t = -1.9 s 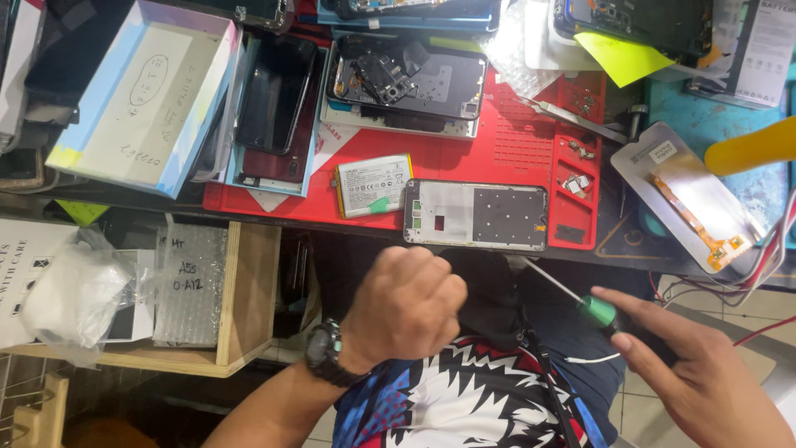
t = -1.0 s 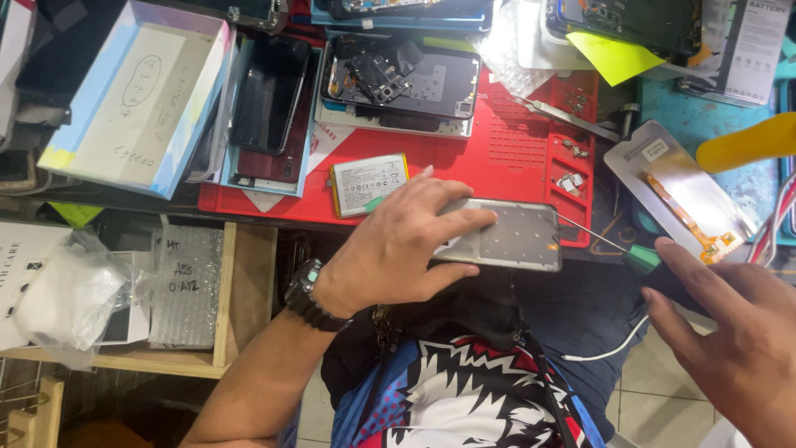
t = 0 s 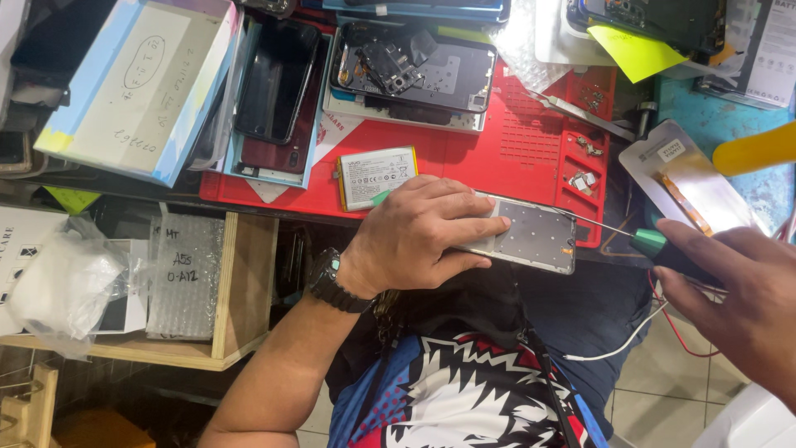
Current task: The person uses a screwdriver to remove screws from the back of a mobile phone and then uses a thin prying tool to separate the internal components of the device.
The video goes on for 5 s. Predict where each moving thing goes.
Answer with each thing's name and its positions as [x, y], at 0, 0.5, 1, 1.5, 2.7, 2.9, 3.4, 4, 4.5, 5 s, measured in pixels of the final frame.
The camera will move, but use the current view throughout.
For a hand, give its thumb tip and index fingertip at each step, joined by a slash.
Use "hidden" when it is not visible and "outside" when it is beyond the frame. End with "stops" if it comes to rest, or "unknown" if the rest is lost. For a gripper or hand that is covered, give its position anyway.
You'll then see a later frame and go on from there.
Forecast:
grey phone frame: [507, 231] [505, 232] [506, 230] [502, 227] [494, 224] [496, 224] [495, 224] [497, 226] [495, 226] [486, 256]
green and black electric screwdriver: [678, 258] [645, 251] [664, 253] [672, 251] [550, 218] [544, 220] [552, 210] [550, 211] [549, 212] [577, 217]
left hand: [486, 268]/[507, 226] [484, 267]/[502, 226] [484, 264]/[495, 223] [480, 263]/[493, 227] [484, 250]/[485, 223] [482, 249]/[484, 225] [479, 253]/[482, 226] [470, 249]/[489, 237] [479, 252]/[493, 234] [464, 274]/[484, 263]
right hand: [659, 271]/[665, 221] [624, 264]/[629, 221] [638, 262]/[644, 211] [653, 264]/[656, 215] [535, 237]/[537, 188] [532, 240]/[530, 195] [541, 230]/[538, 183] [539, 228]/[535, 183] [536, 231]/[534, 186] [567, 234]/[566, 188]

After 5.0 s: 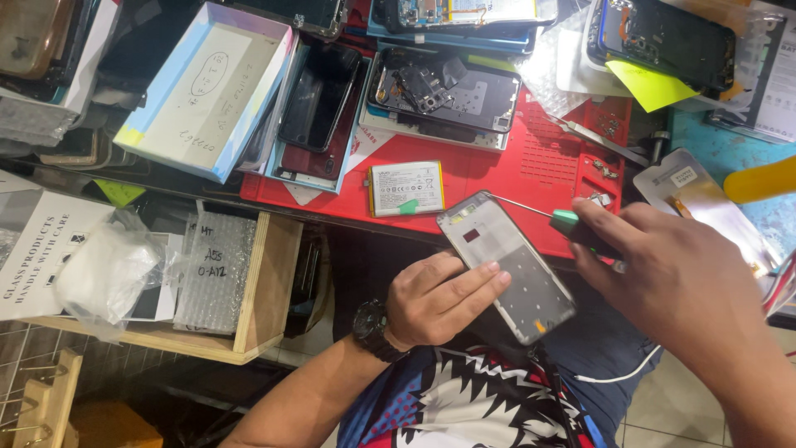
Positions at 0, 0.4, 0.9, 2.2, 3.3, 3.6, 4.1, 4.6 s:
grey phone frame: [506, 268] [513, 293] [504, 290] [502, 289] [522, 301] stops
green and black electric screwdriver: [593, 236] [652, 273] [653, 279] [593, 258] [648, 288] [648, 281] [629, 276] [620, 269]
left hand: [485, 284]/[504, 273] [489, 287]/[500, 284] [485, 281]/[499, 277] [482, 280]/[496, 276] [493, 304]/[512, 293] [493, 302]/[509, 293] unknown
right hand: [583, 252]/[583, 209] [630, 286]/[639, 242] [640, 294]/[638, 249] [585, 278]/[579, 227] [628, 307]/[636, 261] [634, 299]/[631, 252] [621, 298]/[615, 247] [608, 287]/[608, 238]

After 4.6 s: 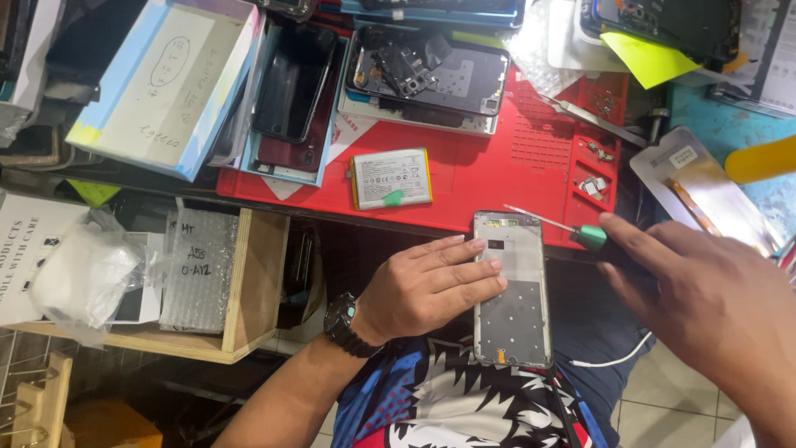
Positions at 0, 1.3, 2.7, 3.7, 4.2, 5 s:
grey phone frame: [512, 289] [508, 288] [496, 198] [505, 197] stops
green and black electric screwdriver: [619, 253] [621, 257] [628, 104] [669, 97] [688, 94] [688, 94]
thin metal prying tool: [597, 121] [597, 121] [597, 121] [586, 100] [597, 285] [678, 279]
left hand: [483, 292]/[500, 281] [479, 289]/[496, 281] [483, 231]/[500, 209] [476, 223]/[480, 188] [507, 290]/[509, 276] [511, 251]/[526, 223]
right hand: [606, 272]/[606, 220] [608, 282]/[601, 228] [634, 144]/[641, 81] [586, 109]/[600, 101] [637, 295]/[705, 261] [627, 247]/[629, 231]

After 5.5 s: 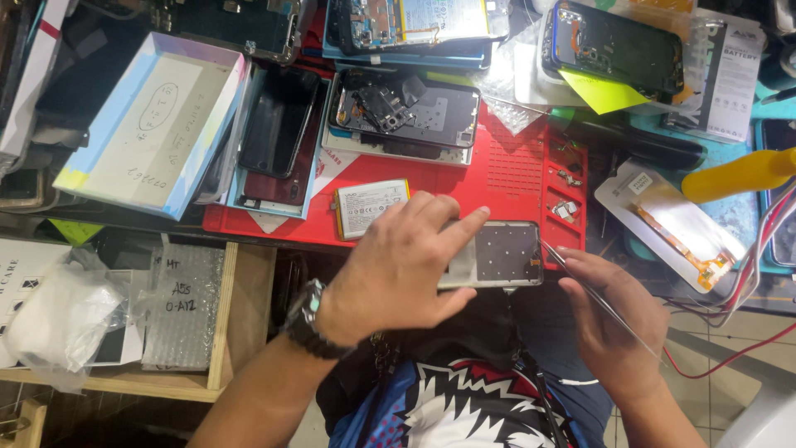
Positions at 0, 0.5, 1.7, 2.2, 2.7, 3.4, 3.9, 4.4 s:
grey phone frame: [475, 254] [481, 286] [478, 283] [473, 283] [477, 283] [494, 290] [474, 284] [472, 280]
thin metal prying tool: [601, 300] [590, 316] [577, 323] [573, 321] [570, 309] [590, 322] [597, 307] [578, 306]
left hand: [467, 293]/[480, 214] [495, 328]/[471, 242] [484, 324]/[465, 239] [482, 324]/[464, 240] [478, 325]/[464, 242] [485, 334]/[473, 249] [474, 328]/[458, 243] [480, 326]/[460, 241]
right hand: [564, 282]/[574, 265] [553, 283]/[561, 274] [543, 278]/[549, 274] [535, 276]/[542, 269] [537, 268]/[541, 261] [552, 280]/[561, 270] [566, 274]/[563, 265] [544, 272]/[547, 268]

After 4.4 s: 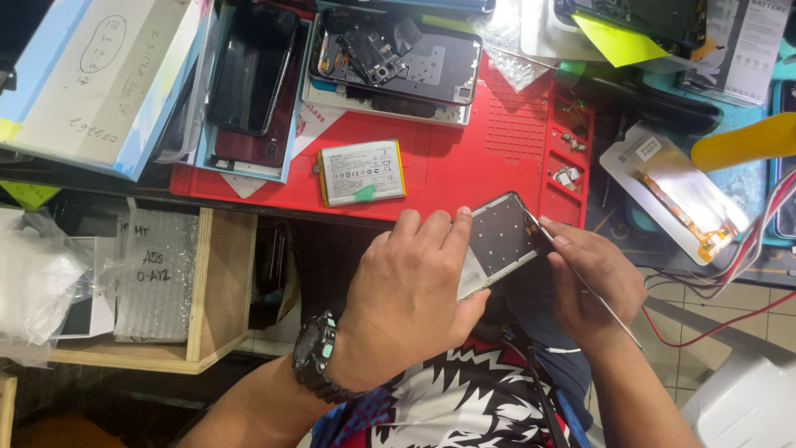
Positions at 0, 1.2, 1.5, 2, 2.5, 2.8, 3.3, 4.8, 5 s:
grey phone frame: [479, 253] [478, 249] [481, 251] [476, 246] [482, 254] [473, 260] [462, 261] [471, 259] [530, 264]
thin metal prying tool: [585, 280] [569, 283] [572, 286] [579, 261] [594, 276] [596, 273] [608, 288] [588, 287] [671, 313]
left hand: [483, 300]/[464, 210] [479, 296]/[464, 211] [481, 294]/[466, 209] [469, 291]/[465, 206] [475, 292]/[474, 208] [465, 296]/[468, 217] [451, 294]/[461, 218] [465, 290]/[486, 210] [493, 302]/[522, 221]
right hand: [551, 244]/[556, 240] [537, 236]/[545, 232] [543, 242]/[548, 237] [538, 230]/[540, 217] [560, 242]/[571, 228] [563, 248]/[570, 230] [574, 252]/[586, 239] [551, 259]/[562, 240] [585, 263]/[596, 248]

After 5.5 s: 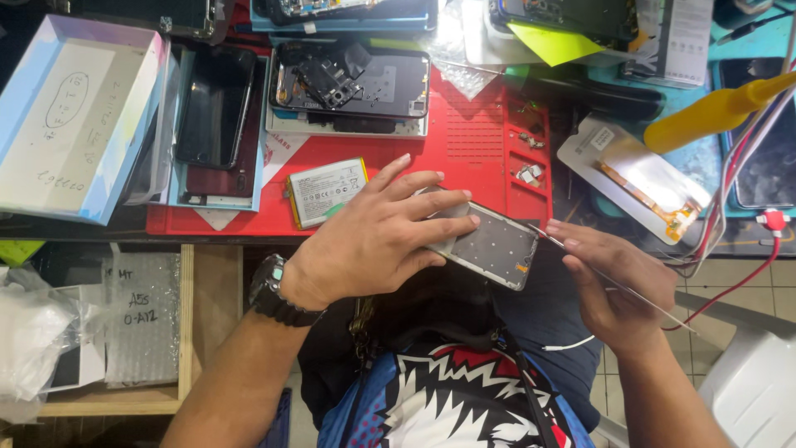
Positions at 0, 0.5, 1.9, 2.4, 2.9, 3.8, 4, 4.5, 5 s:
grey phone frame: [476, 238] [469, 230] [457, 233] [457, 235] [452, 233] [462, 236] stops
thin metal prying tool: [612, 280] [576, 269] [548, 292] [545, 293] [548, 280] [581, 310] [576, 311] [581, 291] [571, 284]
right hand: [565, 250]/[568, 243] [530, 243]/[535, 231] [516, 260]/[515, 249] [518, 264]/[515, 254] [519, 263]/[519, 248] [550, 271]/[555, 265] [545, 272]/[552, 269] [542, 262]/[547, 253] [531, 257]/[534, 247]

